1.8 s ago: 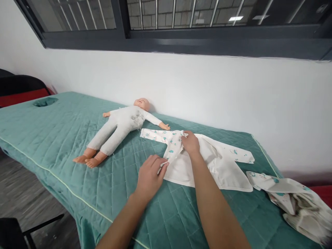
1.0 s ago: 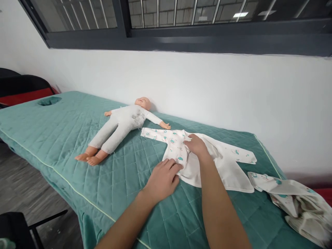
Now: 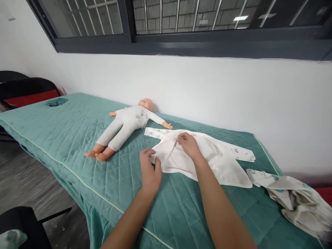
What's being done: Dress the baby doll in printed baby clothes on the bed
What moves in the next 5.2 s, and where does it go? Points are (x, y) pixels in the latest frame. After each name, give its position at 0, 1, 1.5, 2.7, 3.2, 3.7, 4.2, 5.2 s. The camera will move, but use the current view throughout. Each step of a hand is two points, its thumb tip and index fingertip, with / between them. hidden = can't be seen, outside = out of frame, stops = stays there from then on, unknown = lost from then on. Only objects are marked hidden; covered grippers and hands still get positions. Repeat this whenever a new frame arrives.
baby doll: (130, 120) (130, 120) (130, 120) (133, 112) (188, 134) (198, 146) (198, 152) (211, 156)
printed baby shirt: (201, 155) (191, 153) (190, 158) (221, 172) (221, 172) (221, 172) (169, 162) (175, 160)
left hand: (156, 158)/(157, 154) (164, 169)/(169, 168) (157, 171)/(164, 171) (120, 111)/(124, 114) (179, 138)/(176, 134) (178, 139)/(178, 140) (173, 141)/(172, 139) (164, 134)/(164, 135)
right hand: (179, 138)/(177, 139) (216, 181)/(210, 180) (217, 189)/(218, 197) (143, 96)/(153, 96) (192, 108)/(199, 106) (205, 123)/(210, 120) (172, 136)/(172, 131) (179, 138)/(184, 136)

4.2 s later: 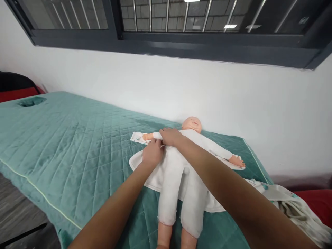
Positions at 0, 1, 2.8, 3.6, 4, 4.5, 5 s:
baby doll: (188, 159) (201, 163) (192, 156) (188, 162) stops
printed baby shirt: (158, 169) (164, 167) (161, 165) (161, 152) (169, 154) (172, 154) (180, 157)
left hand: (162, 146)/(161, 144) (152, 139)/(152, 141) (170, 134)/(168, 138) (183, 142)/(181, 142) (168, 183)/(178, 175) (175, 177)/(178, 181) (189, 156)/(188, 146)
right hand: (161, 141)/(162, 136) (168, 144)/(173, 141) (208, 152)/(209, 144) (194, 157)/(197, 144) (194, 156)/(197, 144) (194, 156)/(197, 145) (205, 155)/(202, 149)

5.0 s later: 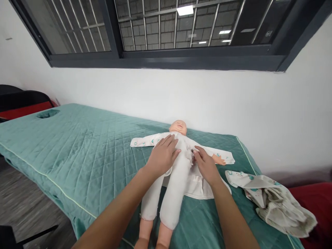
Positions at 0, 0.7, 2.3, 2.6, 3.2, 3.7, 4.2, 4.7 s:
baby doll: (181, 154) (175, 150) (173, 143) (172, 145) (173, 164) (169, 158) stops
printed baby shirt: (169, 149) (169, 149) (214, 165) (207, 167) (197, 158) (171, 151) (171, 149) (165, 150)
left hand: (179, 151)/(179, 143) (214, 157)/(214, 156) (201, 153)/(200, 151) (200, 153)/(199, 152) (190, 151)/(194, 143) (185, 134)/(184, 133) (176, 132)/(178, 130) (155, 144)/(157, 142)
right hand: (195, 151)/(194, 146) (233, 153)/(234, 148) (232, 145)/(227, 144) (219, 143)/(223, 147) (194, 144)/(195, 137) (178, 155)/(172, 147) (173, 161)/(171, 165) (170, 157)/(168, 147)

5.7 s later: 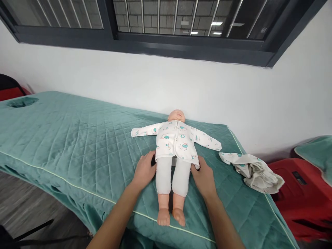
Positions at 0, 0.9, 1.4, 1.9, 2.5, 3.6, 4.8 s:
baby doll: (175, 145) (175, 145) (175, 143) (183, 134) stops
printed baby shirt: (175, 140) (176, 142) (176, 141) (183, 135) (182, 135) (199, 141) (199, 141)
left hand: (158, 161)/(159, 155) (149, 154)/(150, 152) (164, 128)/(169, 130) (168, 122)/(174, 124) (143, 122)/(144, 121) (155, 133)/(155, 129) (144, 138)/(143, 139)
right hand: (193, 163)/(192, 155) (200, 161)/(202, 154) (193, 134)/(188, 133) (201, 130)/(194, 129) (204, 131)/(200, 128) unknown

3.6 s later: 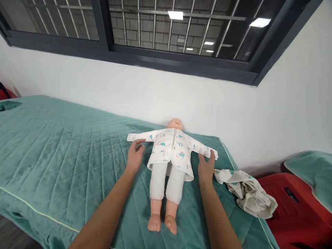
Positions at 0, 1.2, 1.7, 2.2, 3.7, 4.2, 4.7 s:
printed baby pants: (249, 192) (249, 192) (249, 192) (240, 209) outside (169, 246) (157, 218)
left hand: (144, 145)/(144, 141) (131, 151)/(129, 153) (133, 156)/(135, 161) (133, 174)/(134, 182) (202, 223)/(192, 189) (180, 248)/(185, 217) (163, 196)/(172, 182)

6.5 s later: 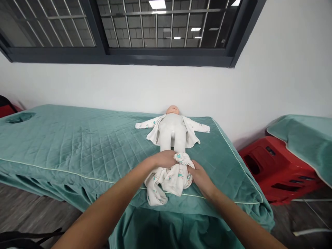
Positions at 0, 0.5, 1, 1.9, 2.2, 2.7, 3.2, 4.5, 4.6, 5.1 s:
printed baby pants: (169, 178) (174, 158) (175, 154) (169, 148) (169, 147) (169, 148) (169, 146) (172, 168) (173, 167) (174, 163)
left hand: (183, 164)/(184, 164) (184, 139)/(185, 140) (182, 133)/(180, 133) (165, 126)/(165, 130) (170, 132)/(171, 134) (165, 127)/(167, 131) (165, 129)/(167, 132) (163, 171)/(162, 177) (162, 170)/(161, 175) (164, 159)/(165, 159)
right hand: (184, 164)/(182, 163) (192, 143)/(189, 141) (189, 133)/(188, 135) (166, 133)/(167, 133) (172, 124)/(177, 128) (167, 135)/(165, 136) (168, 134)/(164, 135) (170, 156)/(173, 155) (170, 156)/(175, 154) (172, 152)/(173, 151)

